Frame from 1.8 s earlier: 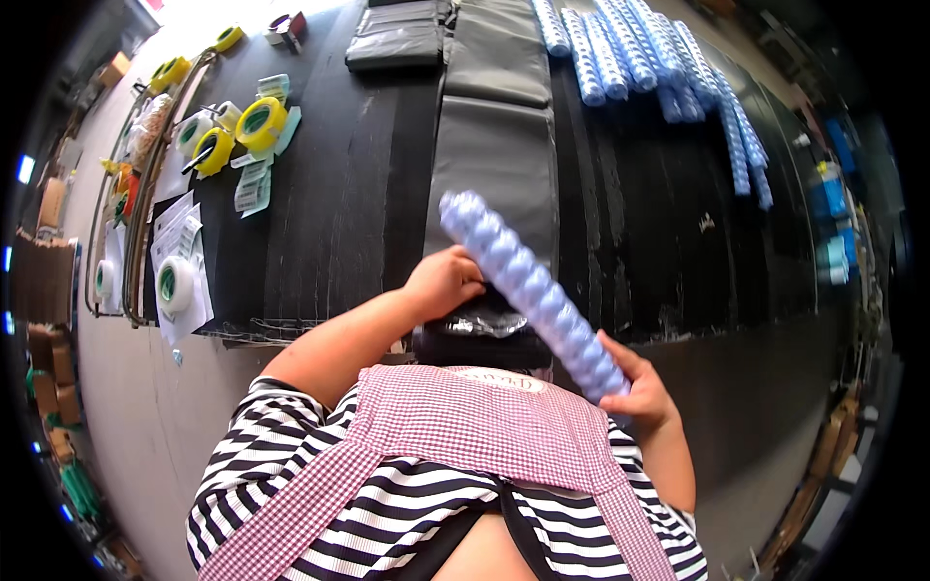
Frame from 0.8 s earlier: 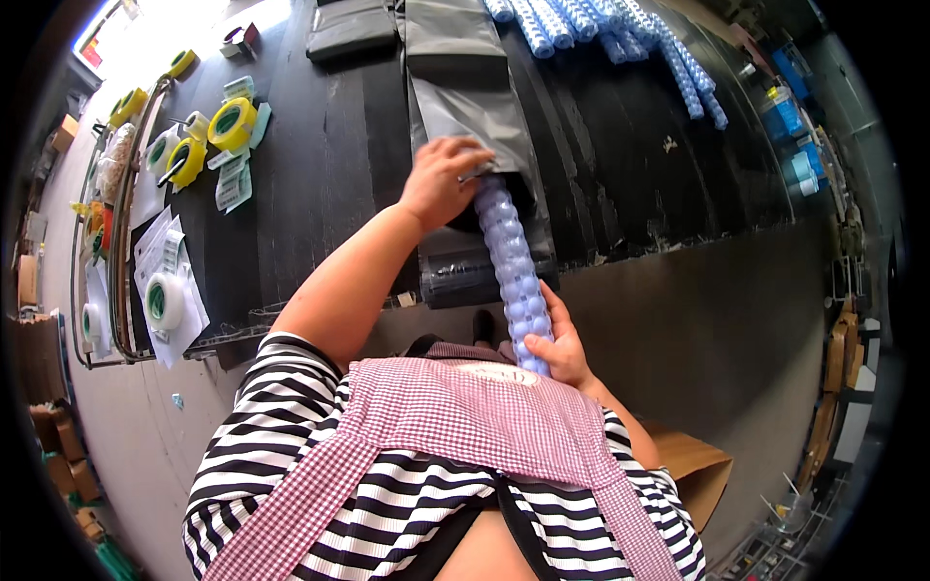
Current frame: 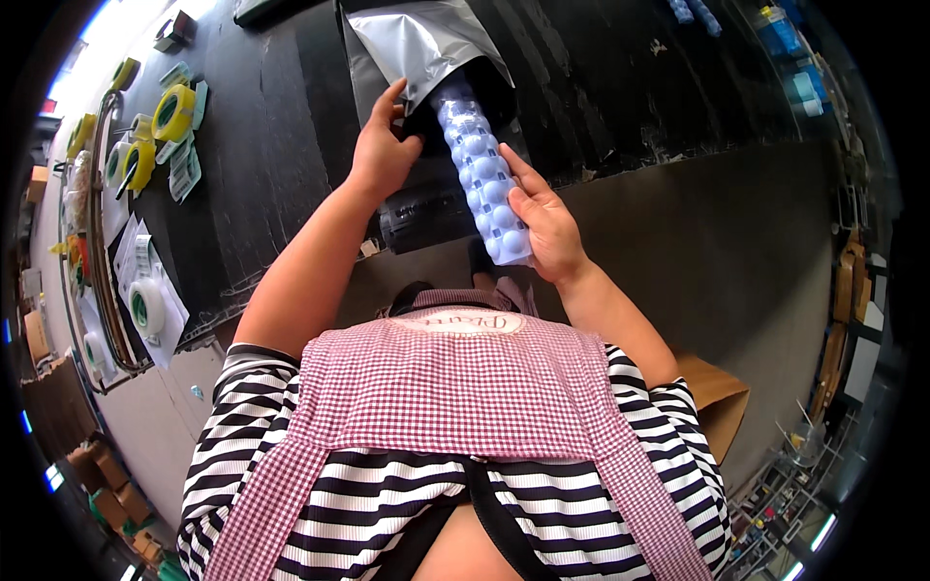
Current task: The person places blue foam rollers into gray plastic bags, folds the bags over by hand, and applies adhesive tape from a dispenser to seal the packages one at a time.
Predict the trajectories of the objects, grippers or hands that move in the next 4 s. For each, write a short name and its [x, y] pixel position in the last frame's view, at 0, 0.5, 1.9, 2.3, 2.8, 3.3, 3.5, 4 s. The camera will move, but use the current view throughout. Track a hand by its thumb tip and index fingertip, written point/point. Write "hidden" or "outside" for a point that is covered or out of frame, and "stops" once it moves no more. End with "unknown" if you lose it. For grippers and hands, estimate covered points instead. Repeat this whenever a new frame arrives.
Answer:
blue bumpy foam roller: [474, 153] [452, 186] hidden hidden hidden hidden hidden hidden
gray plastic mailer bag: [421, 41] [417, 60] [420, 59] [411, 41] [408, 48] [448, 82] [454, 80] [413, 92]
left hand: [418, 141]/[404, 84] [416, 196]/[409, 127] [368, 63]/[353, 64] outside outside [341, 49]/[341, 43] outside/[363, 4] [358, 2]/outside
right hand: [513, 192]/[496, 152] [450, 223]/[469, 144] [499, 61]/[499, 59] [387, 32]/[390, 2] [369, 25]/outside [501, 50]/[491, 44] [516, 36]/[505, 30] [448, 59]/[436, 57]

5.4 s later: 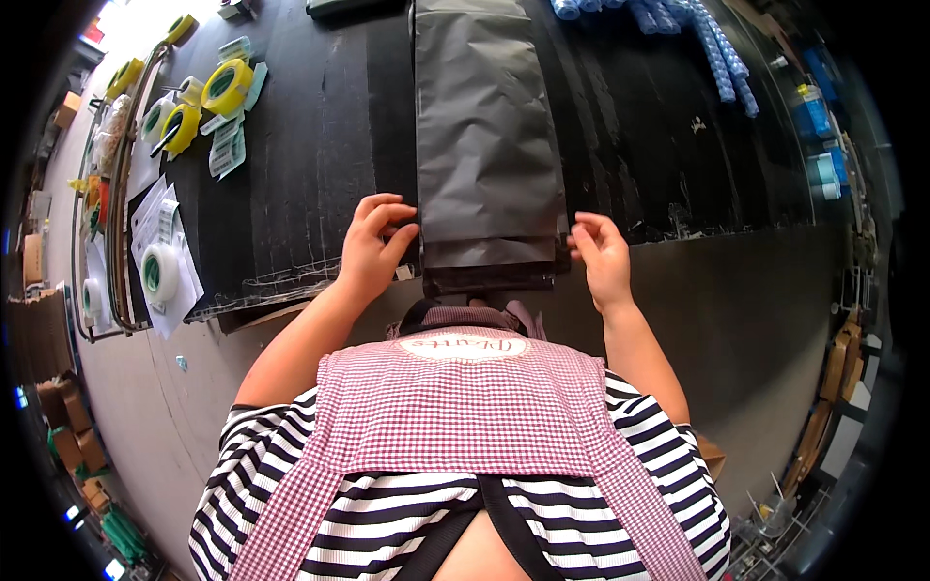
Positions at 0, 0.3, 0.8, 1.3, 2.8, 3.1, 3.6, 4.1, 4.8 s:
gray plastic mailer bag: [487, 142] [490, 142] [493, 138] [492, 145] [486, 121] [486, 119] [483, 123] [484, 109] [305, 160]
left hand: [415, 231]/[412, 215] [512, 305]/[524, 291] [537, 283]/[537, 277] [451, 342]/[448, 337] [434, 214]/[417, 236] [435, 222]/[411, 225] [438, 210]/[414, 195] [442, 214]/[421, 177] [313, 194]/[281, 172]
right hand: [572, 232]/[575, 218] [546, 287]/[543, 278] [549, 286]/[540, 280] [543, 266]/[538, 272] [540, 218]/[547, 233] [537, 220]/[553, 221] [533, 219]/[553, 211] [455, 185]/[502, 132] [404, 190]/[407, 158]

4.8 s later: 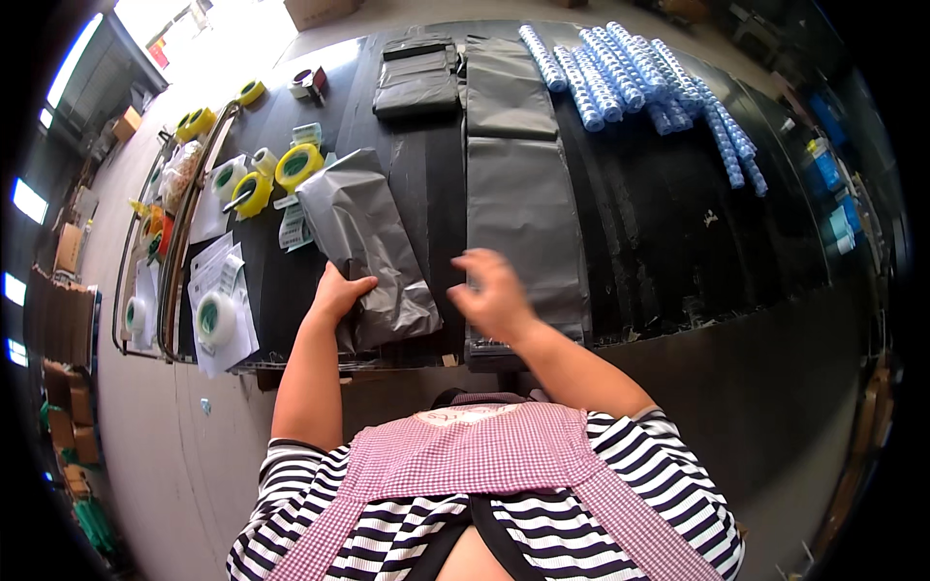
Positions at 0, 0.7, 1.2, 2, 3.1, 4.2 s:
gray plastic mailer bag: [371, 250] [361, 244] [361, 244] [361, 244] [736, 235] [806, 253]
gray plastic mailer bag: [520, 211] [514, 219] [534, 206] [540, 207] [594, 194] [563, 197]
stack of long gray plastic bags: [517, 182] [516, 188] [548, 174] [546, 174] [603, 144] [603, 144]
left hand: [376, 281]/[347, 257] [469, 273]/[448, 252] [497, 283]/[469, 257] [445, 243]/[423, 234] [653, 249]/[657, 214] [548, 350]/[560, 296]
right hand: [457, 290]/[461, 262] [548, 296]/[586, 273] [566, 283]/[574, 272] [594, 296]/[603, 268] [740, 274]/[730, 259] [716, 171]/[720, 163]

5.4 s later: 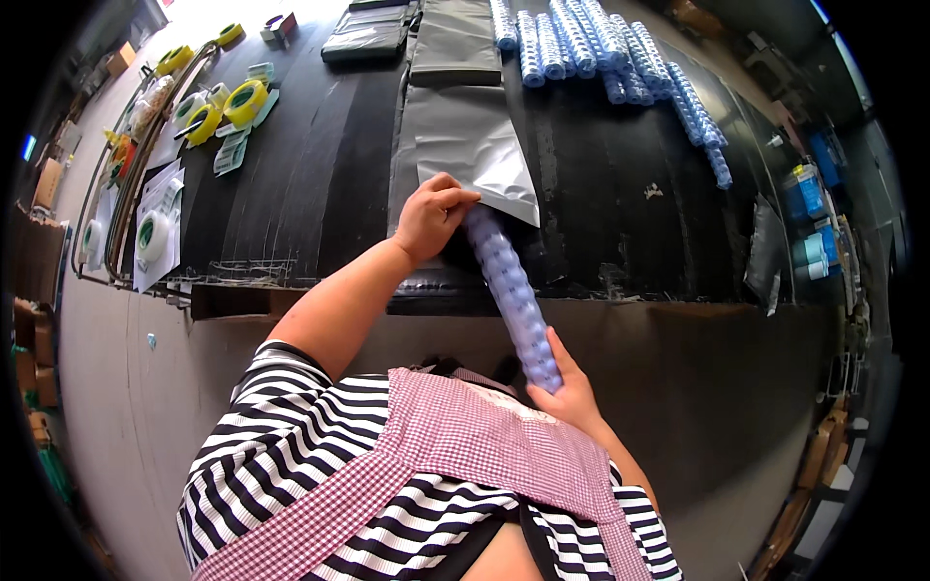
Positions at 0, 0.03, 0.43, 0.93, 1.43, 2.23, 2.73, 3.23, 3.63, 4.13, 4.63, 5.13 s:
blue bumpy foam roller: [513, 295] [511, 289] [479, 287] hidden hidden hidden hidden hidden hidden hidden hidden hidden
gray plastic mailer bag: [468, 145] [471, 140] [464, 151] [456, 139] [459, 151] [461, 151] [453, 139] [450, 150] [451, 162] [444, 159] [438, 147] [446, 165]
left hand: [467, 212]/[478, 203] [468, 208]/[478, 200] [470, 233]/[482, 230] [468, 240]/[477, 238] [418, 264]/[413, 227] [395, 308]/[403, 286] [402, 310]/[410, 288] [394, 169]/[395, 164] [417, 74]/[413, 80] [410, 84]/[414, 79] [391, 83]/[392, 72] [406, 90]/[405, 81]
right hand: [531, 390]/[551, 330] [522, 383]/[544, 322] [474, 345]/[512, 271] [475, 221]/[508, 167] [504, 264]/[515, 247] [502, 77]/[504, 77] [485, 29]/[487, 31] [489, 36]/[491, 31] [479, 72]/[482, 72] [485, 48]/[482, 38] [493, 114]/[472, 109] [499, 110]/[487, 105]

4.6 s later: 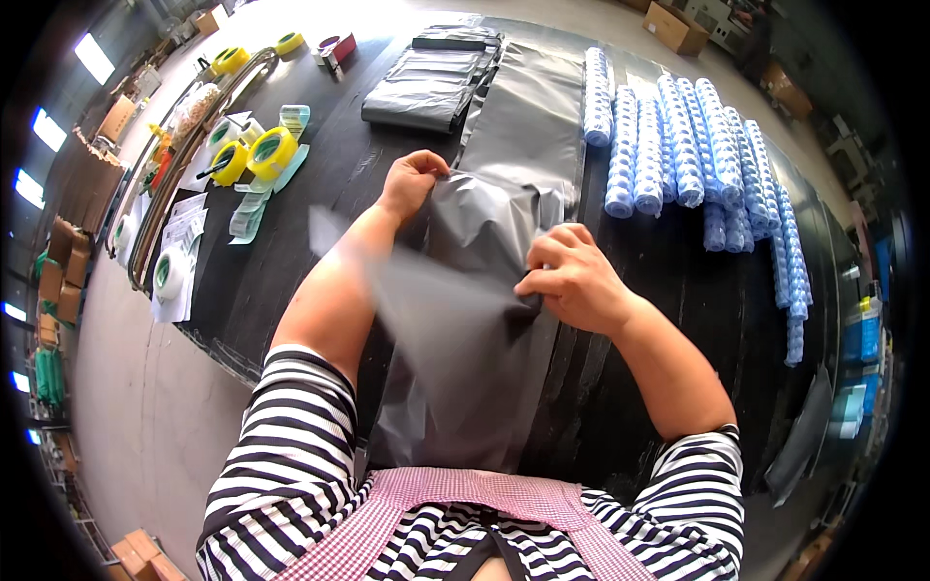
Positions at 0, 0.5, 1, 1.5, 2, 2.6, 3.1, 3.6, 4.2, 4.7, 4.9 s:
gray plastic mailer bag: [465, 312] [472, 331] [477, 319] [479, 313] [470, 345] [469, 355] [473, 357] [475, 353] [480, 350] [471, 355] [474, 354]
left hand: [440, 177]/[445, 162] [448, 209]/[453, 187] [464, 173]/[473, 170] [468, 180]/[456, 155] [386, 399]/[392, 356] [388, 435]/[397, 421] [481, 490]/[485, 481] [464, 502]/[469, 502] [299, 432]/[296, 435] [381, 435]/[391, 439] [378, 431]/[389, 435]
right hand: [546, 288]/[518, 282] [561, 267]/[548, 256] [556, 189]/[563, 176] [566, 204]/[584, 191] [513, 420]/[560, 371] [511, 457]/[538, 416] [502, 476]/[522, 445] [499, 468]/[517, 442] [510, 482]/[521, 448] [510, 469]/[498, 465] [510, 469]/[499, 466]

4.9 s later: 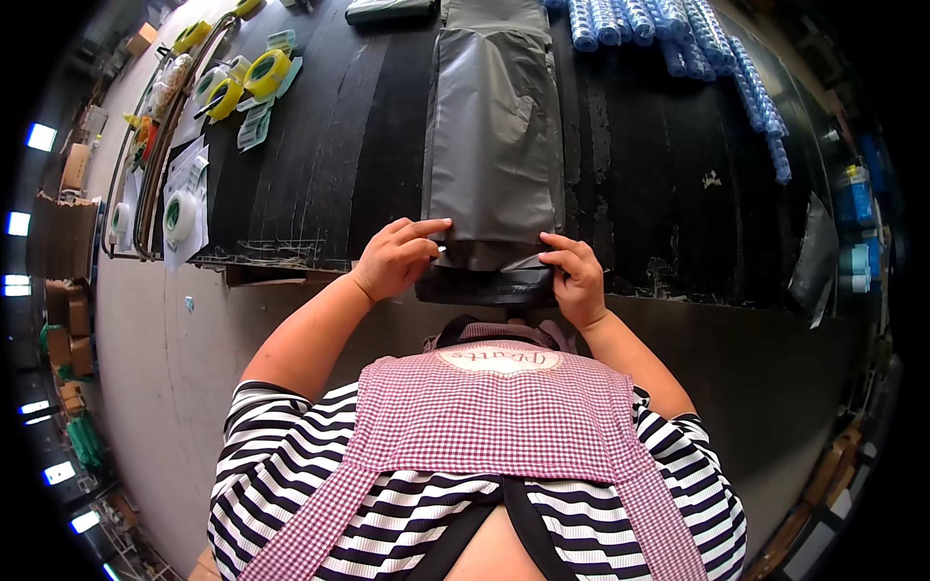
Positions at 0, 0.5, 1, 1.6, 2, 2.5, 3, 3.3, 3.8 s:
left hand: [421, 257]/[432, 251] [344, 290]/[341, 260] [252, 311]/[255, 306] [433, 250]/[459, 235] [432, 251]/[447, 241] [438, 235]/[434, 242] [442, 228]/[420, 245] [444, 221]/[431, 200] [466, 217]/[463, 180]
right hand: [556, 265]/[545, 259] [565, 269]/[546, 259] [570, 272]/[549, 259] [555, 265]/[545, 257] [551, 263]/[543, 259] [542, 247]/[544, 255] [531, 238]/[548, 252] [537, 229]/[544, 220] [481, 200]/[518, 170]

